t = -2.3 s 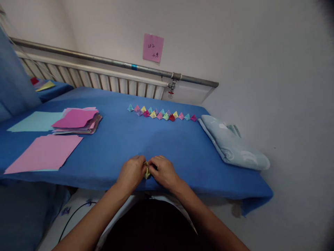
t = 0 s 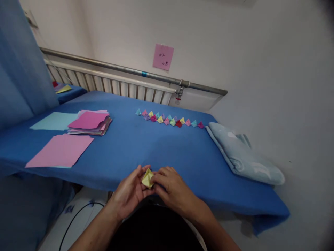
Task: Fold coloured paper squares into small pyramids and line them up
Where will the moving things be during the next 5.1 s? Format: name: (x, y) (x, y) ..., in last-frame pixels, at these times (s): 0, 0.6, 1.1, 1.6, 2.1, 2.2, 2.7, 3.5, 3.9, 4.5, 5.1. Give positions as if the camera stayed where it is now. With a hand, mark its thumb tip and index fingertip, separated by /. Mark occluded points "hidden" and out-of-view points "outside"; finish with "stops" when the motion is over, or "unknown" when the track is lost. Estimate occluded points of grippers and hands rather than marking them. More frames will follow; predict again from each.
yellow paper pyramid: (148, 179) (147, 186) (149, 188) (156, 172) (154, 172) (155, 172) (155, 173) (156, 172) (155, 174) (155, 173) (156, 171)
left hand: (141, 165)/(152, 166) (144, 163)/(156, 170) (149, 165)/(159, 173) (145, 169)/(146, 168) (149, 168)/(152, 166) (151, 167)/(154, 168) (153, 167)/(154, 170) (154, 166)/(153, 169) (155, 166)/(153, 170) (145, 172)/(148, 172) (153, 180)/(154, 178)
right hand: (156, 184)/(152, 187) (155, 179)/(150, 174) (156, 178)/(153, 182) (164, 165)/(161, 169) (162, 171)/(159, 170) (161, 173)/(158, 172) (159, 172)/(158, 174) (160, 170)/(159, 174) (160, 168)/(159, 172) (165, 177)/(163, 179) (171, 176)/(168, 179)

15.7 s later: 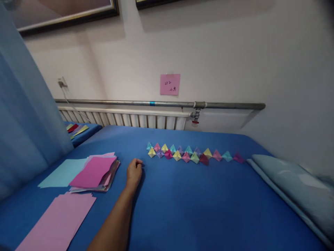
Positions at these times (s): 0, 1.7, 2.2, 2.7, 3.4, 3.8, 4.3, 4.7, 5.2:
magenta paper square: (94, 172) (89, 170) outside outside outside outside stops
left hand: (143, 160)/(141, 158) (92, 177)/(95, 178) outside outside outside outside outside outside outside

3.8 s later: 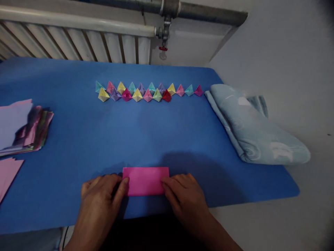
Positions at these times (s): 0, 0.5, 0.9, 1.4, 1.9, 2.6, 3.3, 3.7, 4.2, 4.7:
magenta paper square: (146, 181) (146, 181) (146, 181) (146, 181) (149, 182) (148, 184) (147, 188) (145, 182) (144, 198) (144, 195)
left hand: (129, 180)/(124, 185) (130, 181)/(124, 186) (130, 182)/(124, 185) (129, 179)/(123, 187) (140, 184)/(141, 180) (149, 190)/(139, 180) (132, 202)/(136, 187) (143, 213)/(150, 193) (140, 218)/(146, 205) (145, 216)/(152, 207)
right hand: (166, 183)/(161, 183) (167, 182)/(162, 182) (168, 182)/(162, 181) (168, 181)/(161, 181) (167, 182)/(162, 181) (162, 218)/(159, 195) (169, 215)/(164, 197) (176, 218)/(172, 201) (158, 196)/(152, 184) (167, 214)/(161, 207)

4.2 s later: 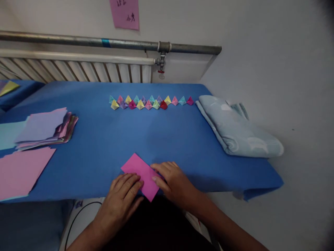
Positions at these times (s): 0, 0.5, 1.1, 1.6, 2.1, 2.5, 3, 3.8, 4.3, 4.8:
magenta paper square: (142, 175) (143, 172) (141, 168) (141, 168) (141, 167) (142, 169) (140, 167) (140, 170) (139, 174) (139, 179)
left hand: (139, 193)/(144, 182) (143, 188)/(149, 184) (141, 182)/(143, 181) (141, 178)/(141, 181) (141, 176)/(140, 181) (140, 177)/(139, 176) (141, 187)/(156, 179) (136, 194)/(143, 184) (136, 193)/(142, 188) (134, 193)/(139, 190)
right hand: (153, 175)/(150, 167) (160, 190)/(156, 184) (164, 178)/(161, 179) (164, 176)/(164, 180) (164, 176)/(164, 180) (165, 177)/(166, 179) (166, 176)/(165, 179) (165, 197)/(161, 183) (159, 193)/(152, 188) (158, 193)/(151, 193)

